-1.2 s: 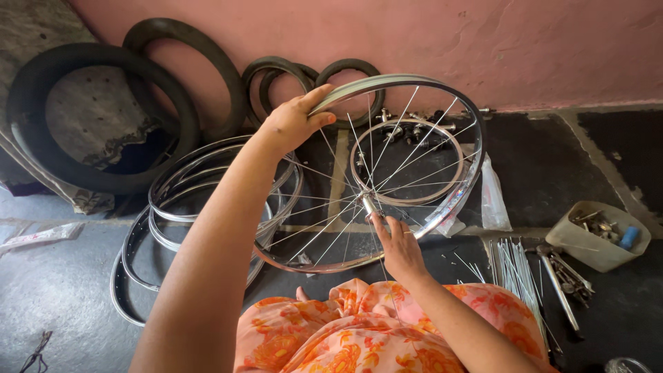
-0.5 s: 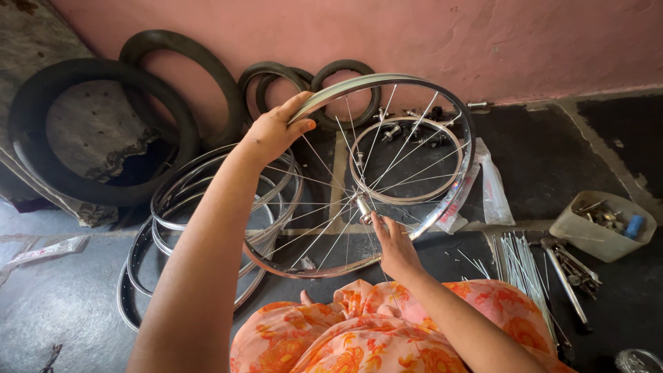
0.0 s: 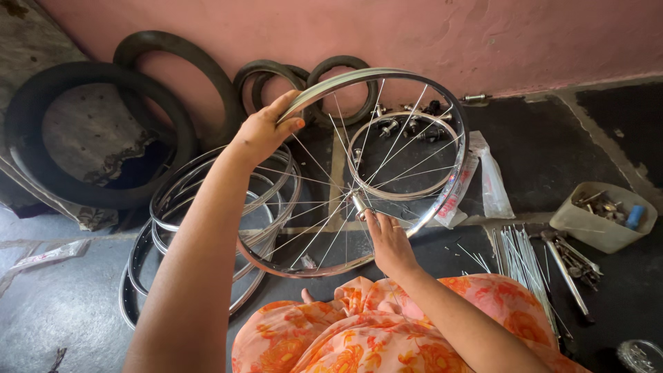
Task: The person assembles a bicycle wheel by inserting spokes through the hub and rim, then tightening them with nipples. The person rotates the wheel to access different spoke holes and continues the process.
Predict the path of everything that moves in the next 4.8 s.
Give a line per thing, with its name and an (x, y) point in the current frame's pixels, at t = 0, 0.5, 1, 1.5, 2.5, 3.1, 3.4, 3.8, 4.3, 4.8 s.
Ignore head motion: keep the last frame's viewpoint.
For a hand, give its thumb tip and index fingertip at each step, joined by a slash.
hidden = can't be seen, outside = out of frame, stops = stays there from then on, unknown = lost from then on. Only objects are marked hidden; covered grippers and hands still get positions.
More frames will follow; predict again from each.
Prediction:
spoked bicycle wheel with silver rim and hub: (353, 186) (352, 187) (353, 187) (355, 185) (375, 184) stops
left hand: (303, 123)/(297, 89) (299, 125)/(291, 92) (300, 124)/(293, 91) (300, 125)/(295, 91) (342, 121)/(338, 84) (328, 127)/(323, 90) (330, 126)/(325, 89) (339, 124)/(333, 86) (340, 121)/(334, 85) (333, 124)/(326, 88)
right hand: (380, 239)/(369, 210) (377, 242)/(369, 211) (384, 243)/(369, 210) (390, 206)/(387, 195) (379, 191)/(386, 188) (378, 204)/(383, 200) (381, 205)/(387, 201) (387, 217)/(385, 219) (385, 203)/(384, 207) (389, 215)/(378, 211)

